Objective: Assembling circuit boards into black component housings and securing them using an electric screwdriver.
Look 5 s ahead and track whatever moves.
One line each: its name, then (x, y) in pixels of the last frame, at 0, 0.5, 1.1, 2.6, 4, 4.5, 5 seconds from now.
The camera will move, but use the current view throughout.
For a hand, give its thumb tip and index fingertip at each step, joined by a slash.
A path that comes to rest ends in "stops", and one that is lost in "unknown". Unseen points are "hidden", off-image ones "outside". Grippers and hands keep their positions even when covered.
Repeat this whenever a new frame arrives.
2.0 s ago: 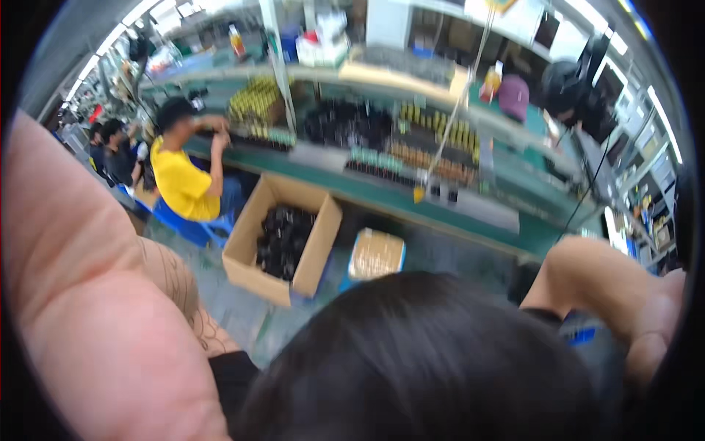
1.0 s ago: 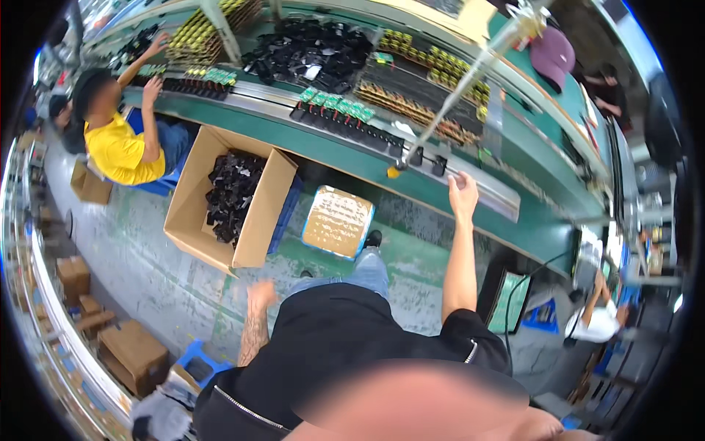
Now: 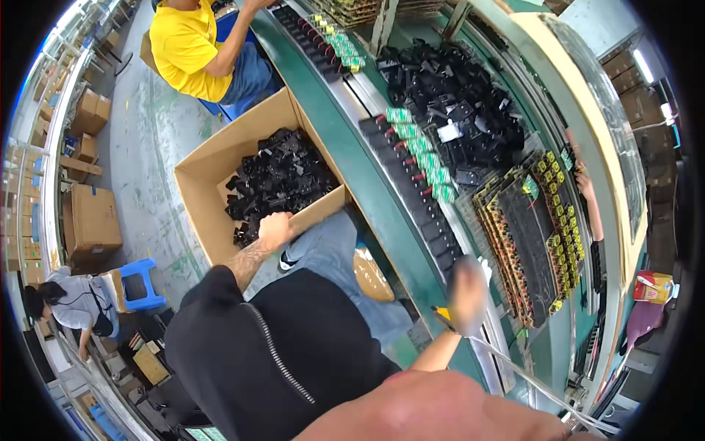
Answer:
open cardboard box of housings: (260, 176) (263, 173) (263, 184) (283, 189) stops
row of black housings with wired boards: (413, 187) (399, 170) (394, 149) stops
black plastic housing: hidden hidden hidden hidden (436, 269) (450, 245) (450, 245)
black plastic housing: hidden hidden hidden hidden (422, 220) (436, 246) (450, 261)
black plastic housing: hidden hidden hidden hidden (401, 230) (413, 254) (420, 258)
black plastic housing: hidden hidden hidden hidden (399, 212) (413, 233) (418, 235)
left hand: (291, 226)/(283, 217) (288, 221)/(278, 217) (291, 215)/(279, 204) (286, 187)/(299, 170) (409, 234)/(416, 210) (417, 251)/(429, 230) (429, 260)/(437, 235)
right hand: (460, 272)/(463, 275) (436, 237)/(445, 222) (447, 310)/(448, 306) (397, 314)/(402, 317) (441, 270)/(442, 256) (446, 260)/(452, 249) (458, 268)/(466, 261)

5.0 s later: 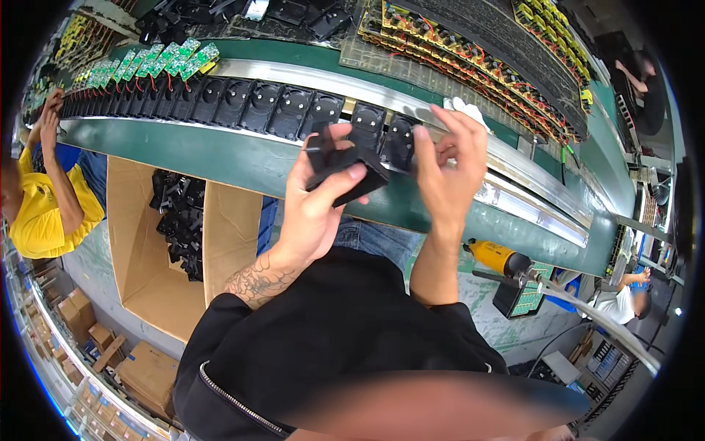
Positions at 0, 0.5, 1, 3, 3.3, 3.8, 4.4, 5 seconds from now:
black plastic housing: (355, 176) (436, 162) (420, 162) (443, 155) stops
black plastic housing: (321, 152) (350, 150) (373, 159) (465, 165) stops
black plastic housing: hidden hidden hidden hidden hidden hidden (181, 214) (453, 304)
black plastic housing: hidden hidden hidden hidden hidden hidden (146, 216) (362, 156)
black plastic housing: hidden hidden hidden hidden hidden hidden (178, 232) (363, 211)
left hand: (358, 177)/(345, 128) (382, 185)/(361, 117) (391, 185)/(374, 120) (199, 222)/(181, 210) (211, 192)/(181, 175) (195, 198)/(191, 188) (160, 213)/(158, 209) (383, 181)/(383, 164)
right hand: (421, 144)/(423, 124) (444, 150)/(449, 135) (426, 140)/(423, 118) (374, 253)/(375, 256) (402, 227)/(403, 228) (390, 232)/(392, 234) (321, 255)/(314, 246) (451, 302)/(452, 302)

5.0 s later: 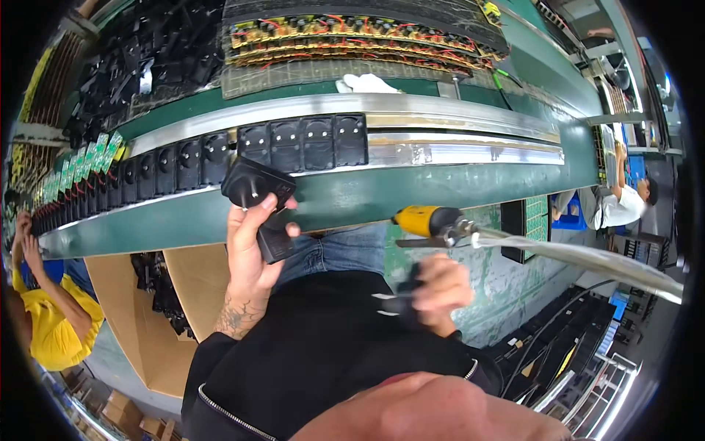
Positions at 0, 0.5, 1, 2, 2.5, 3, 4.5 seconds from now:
black plastic housing: (405, 300) (403, 125) (385, 139) (402, 138) stops
black plastic housing: (257, 184) (299, 156) (336, 118) (403, 129) (434, 136) stops
black plastic housing: (275, 237) (274, 202) (296, 156) (431, 136) (447, 137) (459, 135) (459, 135)
left hand: (268, 202)/(264, 185) (291, 177)/(289, 162) (335, 150)/(330, 124) (381, 153)/(376, 107) (303, 195)/(287, 159) (159, 257)/(142, 250) (130, 303)/(122, 299)
right hand: (407, 298)/(407, 297) (407, 140)/(408, 131) (391, 143)/(399, 123) (449, 141)/(453, 117) (465, 139)/(464, 136) (493, 155)/(488, 148) (519, 129)/(504, 127)

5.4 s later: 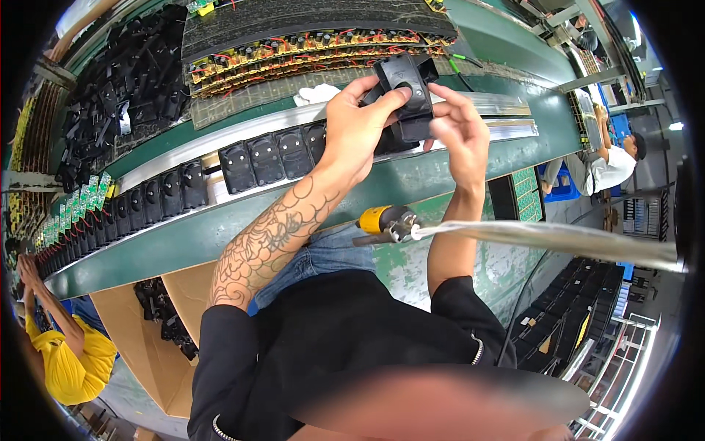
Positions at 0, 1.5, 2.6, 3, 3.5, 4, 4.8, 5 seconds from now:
black plastic housing: (414, 121) (384, 83) (446, 125) (438, 125) (423, 125) stops
black plastic housing: (405, 88) (257, 108) (268, 106) (386, 107) (465, 112) (459, 116) (444, 123) (444, 123)
black plastic housing: (390, 77) (229, 106) (238, 106) (356, 84) (301, 129) (300, 127) (495, 115) (501, 114)
left hand: (402, 95)/(391, 84) (241, 121)/(239, 105) (262, 123)/(256, 99) (369, 120)/(366, 88) (320, 155)/(320, 123) (317, 155)/(319, 124) (272, 195)/(264, 163) (267, 195)/(258, 163)
right hand: (431, 118)/(430, 93) (396, 87)/(384, 77) (465, 143)/(453, 123) (399, 134)/(403, 85) (482, 130)/(483, 119) (481, 130)/(482, 125) (486, 129)/(494, 132) (492, 126)/(502, 135)

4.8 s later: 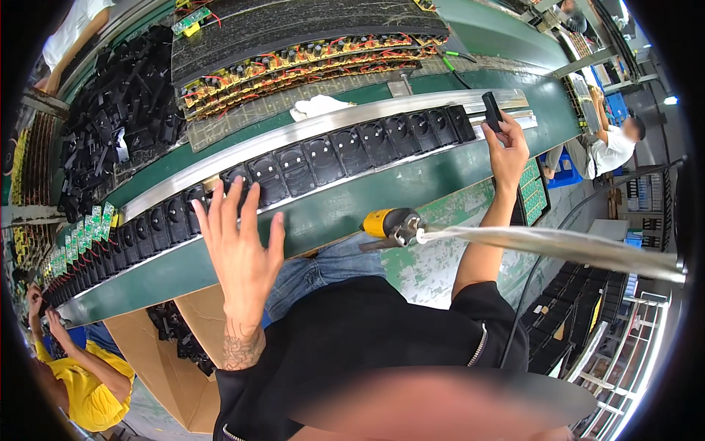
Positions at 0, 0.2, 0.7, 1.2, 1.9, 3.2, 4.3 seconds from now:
green circuit board with red wires: (192, 21) (192, 21) (192, 21) (192, 21) (192, 21) (167, 35) (211, 202)
left hand: (278, 214)/(266, 183) (272, 215)/(261, 184) (269, 438)/(255, 428) (266, 232)/(261, 214) (209, 228)/(185, 217) (176, 42)/(172, 24) (224, 219)/(205, 202)
right hand: (484, 127)/(493, 130) (490, 123)/(501, 131) (488, 113)/(500, 120) (485, 113)/(482, 108) (490, 121)/(483, 108) (501, 134)/(496, 121) (491, 130)/(488, 120)

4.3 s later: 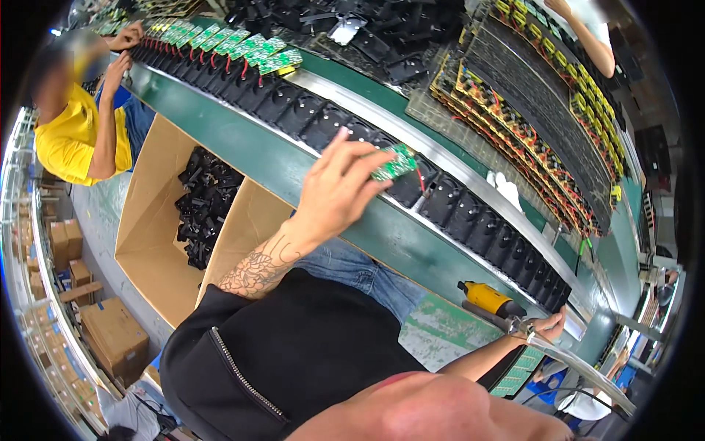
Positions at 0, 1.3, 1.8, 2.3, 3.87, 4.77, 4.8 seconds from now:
green circuit board with red wires: (394, 164) (459, 210) (502, 179) (504, 172) (468, 156) (459, 157) (458, 157)
left hand: (383, 185)/(392, 159) (450, 217)/(462, 196) (473, 184)/(493, 165) (486, 171)/(502, 141) (464, 155)/(485, 138) (456, 159)/(473, 137) (454, 160)/(472, 138)
right hand: (561, 316)/(564, 307) (562, 312)/(563, 302) (556, 281)/(562, 271) (489, 208)/(495, 201) (452, 187)/(457, 193) (454, 192)/(457, 189) (455, 192)/(458, 190)

